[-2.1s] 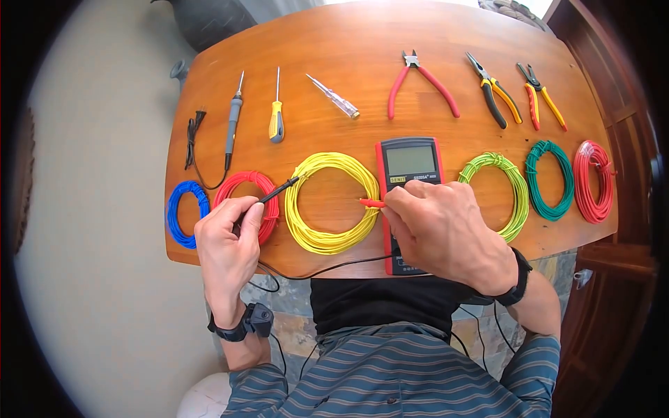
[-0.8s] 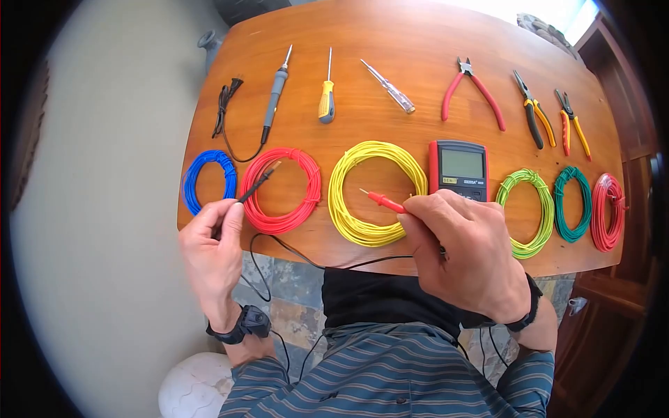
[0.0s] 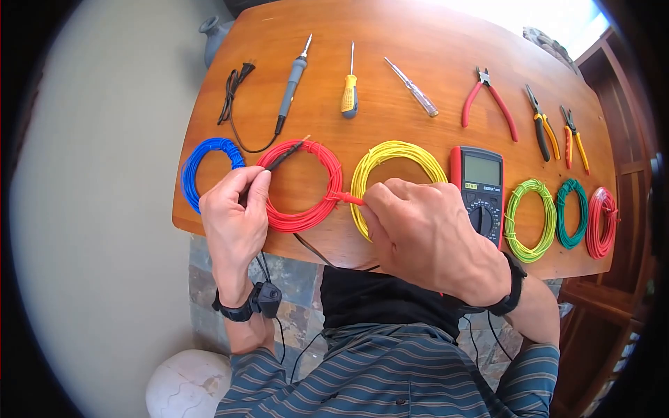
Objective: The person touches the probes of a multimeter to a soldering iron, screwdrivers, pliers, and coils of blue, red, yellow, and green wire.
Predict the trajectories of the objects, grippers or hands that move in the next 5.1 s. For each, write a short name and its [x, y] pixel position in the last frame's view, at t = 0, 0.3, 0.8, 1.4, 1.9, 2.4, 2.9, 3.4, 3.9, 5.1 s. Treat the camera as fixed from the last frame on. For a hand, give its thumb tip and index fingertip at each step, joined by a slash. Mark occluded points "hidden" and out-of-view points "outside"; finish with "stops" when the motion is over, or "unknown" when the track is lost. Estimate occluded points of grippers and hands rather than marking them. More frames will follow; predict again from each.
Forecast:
red multimeter probe: [362, 202] [362, 219] [361, 216] [362, 217] stops
right hand: [382, 225]/[386, 213] [381, 240]/[381, 226] [379, 239]/[381, 224] [379, 239]/[382, 226] [378, 239]/[383, 228] stops

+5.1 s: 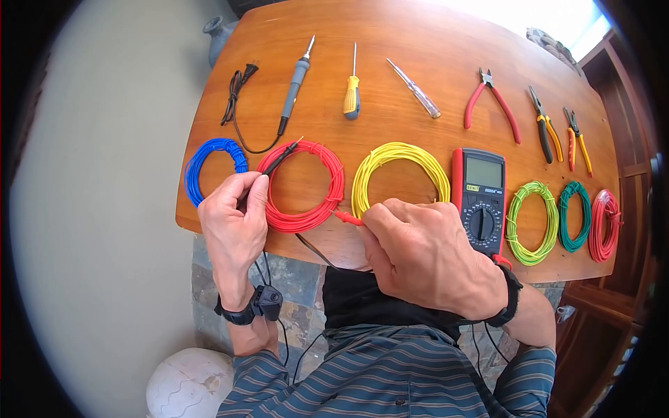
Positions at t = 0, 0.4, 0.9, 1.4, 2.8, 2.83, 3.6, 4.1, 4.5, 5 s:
black multimeter probe: [269, 171] [280, 176] [289, 185] [282, 180] [218, 186] [216, 183] [188, 177] [194, 179] [171, 170] [267, 54]
red multimeter probe: [361, 223] [358, 223] [359, 224] [359, 219] [327, 80] [329, 68] [238, 145] [245, 140] [278, 55] [328, 38]
left hand: [262, 178]/[260, 178] [274, 185]/[271, 184] [291, 197]/[281, 195] [281, 189]/[275, 187] [213, 194]/[211, 191] [211, 192]/[209, 188] [185, 184]/[186, 185] [191, 185]/[191, 186] [167, 178]/[166, 179] [255, 56]/[254, 61]
right hand: [377, 241]/[384, 233] [372, 241]/[381, 233] [373, 242]/[382, 236] [371, 239]/[378, 230] [342, 91]/[338, 81] [343, 79]/[341, 69] [251, 142]/[259, 149] [257, 139]/[267, 145] [286, 58]/[298, 71] [335, 32]/[335, 38]

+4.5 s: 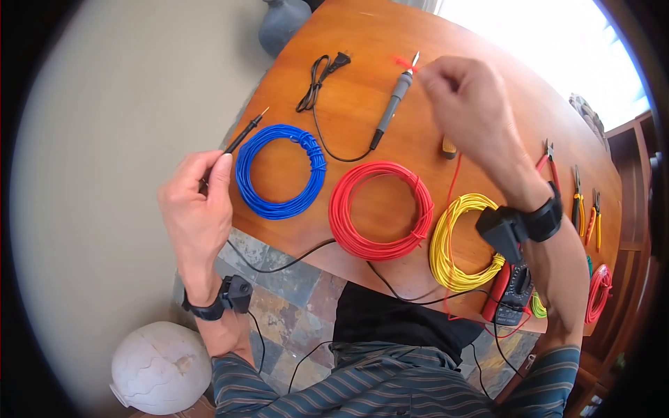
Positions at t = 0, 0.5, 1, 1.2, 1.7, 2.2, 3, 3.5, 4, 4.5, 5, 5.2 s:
black multimeter probe: [230, 149] [377, 53] [408, 64] [429, 88] [462, 91] [470, 95] [542, 144] [543, 124] [555, 120] hidden [579, 189] [581, 191]
red multimeter probe: [415, 69] [434, 62] [467, 73] [477, 93] [506, 114] [523, 120] [563, 166] [573, 113] [640, 201] [647, 238] [603, 223] [600, 223]
left hand: [223, 158]/[220, 158] [366, 51]/[359, 54] [400, 61]/[393, 61] [421, 84]/[415, 82] [456, 88]/[449, 84] [462, 92]/[456, 87] [541, 142]/[531, 136] [556, 136]/[541, 127] [556, 121]/[541, 108] unknown
right hand: [428, 79]/[427, 95] [444, 60]/[439, 64] [479, 80]/[472, 81] [488, 97]/[480, 97] [514, 117]/[510, 115] [533, 129]/[526, 128] [565, 171]/[561, 179] [575, 129]/[575, 117] [640, 219]/[631, 221] [645, 251]/[642, 245] [604, 227]/[599, 226] [601, 228]/[597, 226]

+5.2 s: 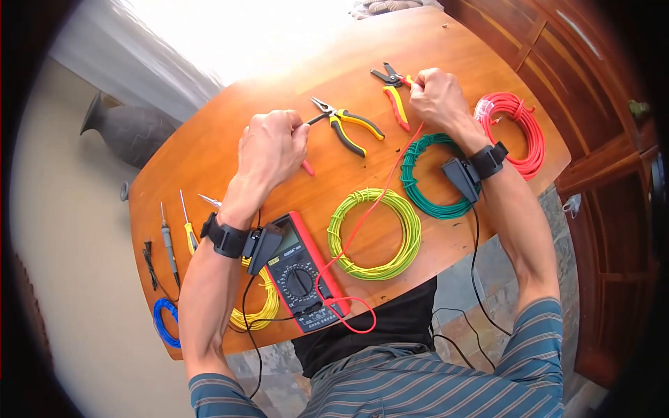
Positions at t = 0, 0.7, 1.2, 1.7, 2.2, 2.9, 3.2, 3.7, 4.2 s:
black multimeter probe: [310, 122] [307, 127] [358, 84] [371, 88] [472, 122] [484, 118] [476, 118] [372, 177] [326, 207]
red multimeter probe: [412, 84] [355, 109] [411, 80] [431, 78] [542, 127] [540, 128] [540, 131] [493, 160] [398, 206]
left hand: [303, 126]/[296, 131] [300, 135]/[293, 139] [350, 89]/[342, 94] [367, 92]/[356, 94] [462, 123]/[454, 124] [477, 123]/[466, 123] [471, 117]/[460, 116] [357, 181]/[349, 179] [314, 215]/[310, 210]
right hand: [415, 87]/[416, 89] [364, 107]/[363, 108] [413, 78]/[415, 84] [437, 81]/[438, 86] [544, 127]/[538, 134] [543, 131]/[538, 133] [542, 132]/[538, 135] [501, 165]/[497, 163] [401, 213]/[404, 206]

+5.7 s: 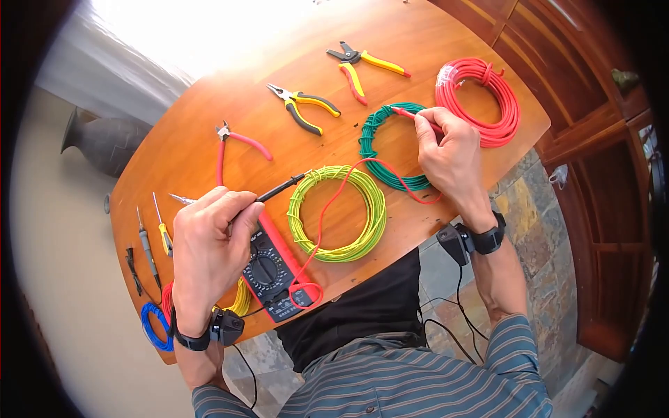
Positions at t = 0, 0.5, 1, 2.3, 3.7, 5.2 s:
black multimeter probe: [264, 198] [266, 202] [260, 208] [178, 239] [183, 309] [165, 352]
red multimeter probe: [416, 118] [413, 119] [400, 136] [406, 140] [226, 278] [188, 321]
left hand: [257, 208]/[252, 203] [257, 213]/[252, 209] [252, 217]/[248, 211] [174, 251]/[170, 246] [184, 316]/[181, 314] [167, 362]/[165, 359]
right hand: [419, 118]/[419, 118] [417, 122]/[418, 122] [405, 138]/[407, 141] [411, 138]/[410, 139] [234, 282]/[230, 280] [195, 326]/[192, 324]

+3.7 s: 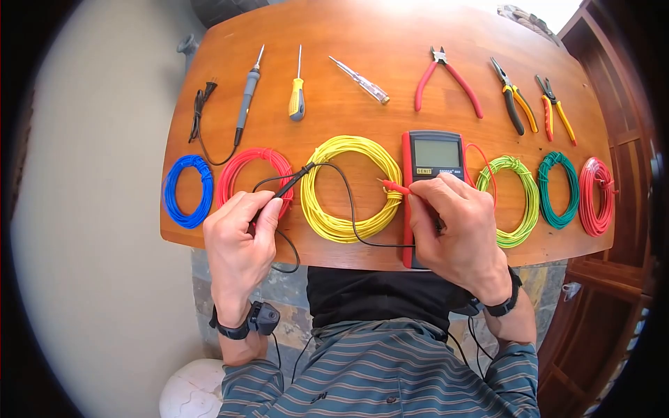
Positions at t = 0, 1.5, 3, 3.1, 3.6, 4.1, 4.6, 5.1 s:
black multimeter probe: [282, 191] [198, 232] [233, 212] [232, 208] [234, 186] [229, 186] [170, 206] [176, 186]
red multimeter probe: [409, 192] [305, 213] [315, 225] [316, 223] [318, 221] [321, 221] [311, 223] [209, 221]
left hand: [276, 202]/[273, 196] [191, 247]/[190, 242] [232, 221]/[229, 219] [230, 218]/[227, 216] [230, 194]/[228, 195] [226, 193]/[224, 195] [166, 214]/[170, 217] [172, 190]/[176, 198]
right hand: [415, 203]/[418, 198] [312, 226]/[317, 222] [323, 236]/[327, 234] [323, 234]/[327, 234] [327, 234]/[330, 234] [329, 230]/[325, 224] [319, 234]/[315, 222] [215, 227]/[208, 218]

